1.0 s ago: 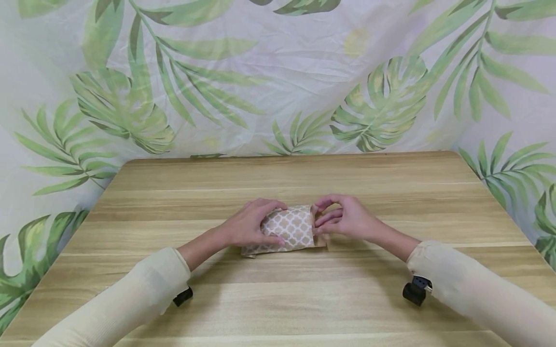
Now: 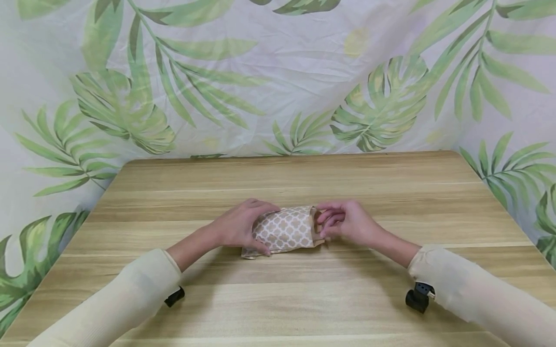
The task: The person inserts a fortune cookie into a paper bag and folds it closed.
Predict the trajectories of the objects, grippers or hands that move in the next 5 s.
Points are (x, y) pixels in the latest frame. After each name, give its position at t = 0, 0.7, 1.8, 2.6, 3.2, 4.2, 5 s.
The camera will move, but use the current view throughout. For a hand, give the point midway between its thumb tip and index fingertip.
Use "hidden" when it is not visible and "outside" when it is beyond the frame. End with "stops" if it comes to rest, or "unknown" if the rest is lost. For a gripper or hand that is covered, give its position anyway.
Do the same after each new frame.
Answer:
patterned brown paper bag: (283, 231) (283, 231) (286, 232) (290, 231) (292, 230) (301, 229) (302, 229)
left hand: (266, 230) (266, 230) (269, 221) (272, 215) (274, 210) (278, 205) (279, 203)
right hand: (308, 222) (302, 228) (318, 214) (318, 211) (315, 205) (311, 201) (308, 199)

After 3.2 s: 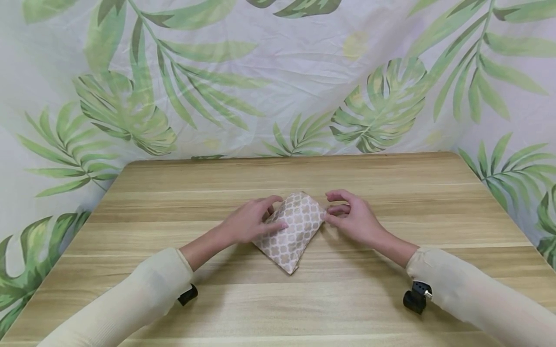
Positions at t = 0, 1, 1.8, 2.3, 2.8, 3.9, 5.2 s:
patterned brown paper bag: (292, 230) (301, 229) (302, 230) (302, 228) (303, 222) (304, 211) (305, 210)
fortune cookie in clear wrapper: hidden hidden hidden hidden hidden (304, 183) (303, 195)
left hand: (275, 211) (278, 206) (279, 203) (278, 203) (278, 198) (278, 194) (282, 203)
right hand: (315, 205) (311, 202) (308, 199) (307, 199) (309, 195) stops

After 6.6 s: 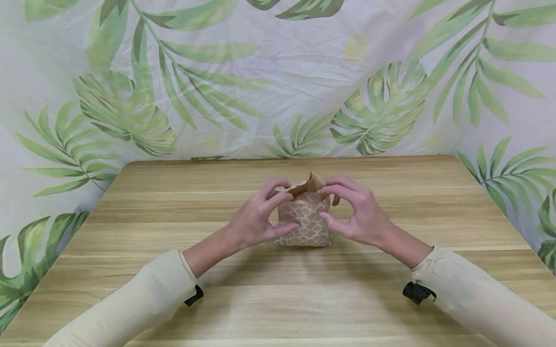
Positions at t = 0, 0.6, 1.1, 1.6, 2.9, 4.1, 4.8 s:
patterned brown paper bag: (304, 216) (305, 217) (305, 217) (305, 218) (304, 222) (305, 227) (307, 230)
left hand: (285, 213) (286, 215) (286, 216) (290, 210) (293, 198) (292, 194) (290, 201)
right hand: (309, 203) (311, 203) (313, 209) (309, 205) (306, 190) stops

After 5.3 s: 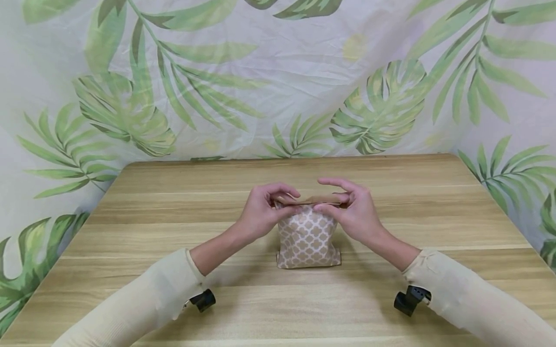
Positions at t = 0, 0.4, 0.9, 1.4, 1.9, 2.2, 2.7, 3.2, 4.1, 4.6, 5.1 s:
patterned brown paper bag: (308, 234) (304, 230) (309, 230) (309, 233) (307, 235) (309, 235) (309, 238) (303, 230) (303, 223) stops
left hand: (289, 203) (288, 201) (289, 199) (289, 204) (285, 207) (287, 208) (295, 206) (292, 206) (299, 198) (299, 199) (308, 195)
right hand: (306, 194) (307, 196) (310, 194) (309, 200) (312, 205) (312, 206) (317, 208) (311, 202) (307, 198) (312, 200) (312, 196)

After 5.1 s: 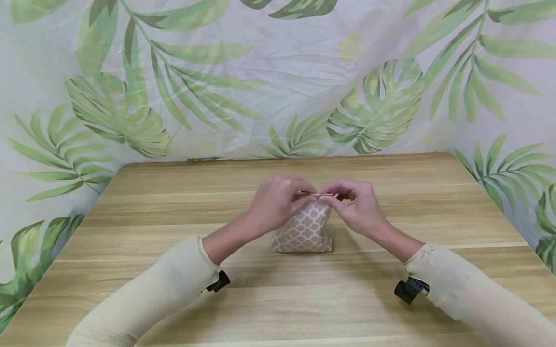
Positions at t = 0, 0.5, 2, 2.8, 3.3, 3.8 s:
patterned brown paper bag: (303, 225) (309, 227) (309, 230) (312, 233) (306, 236) (302, 237)
left hand: (305, 196) (297, 198) (302, 196) (295, 202) (281, 203) (276, 203)
right hand: (309, 197) (314, 196) (316, 197) (321, 202) (318, 204) (311, 204)

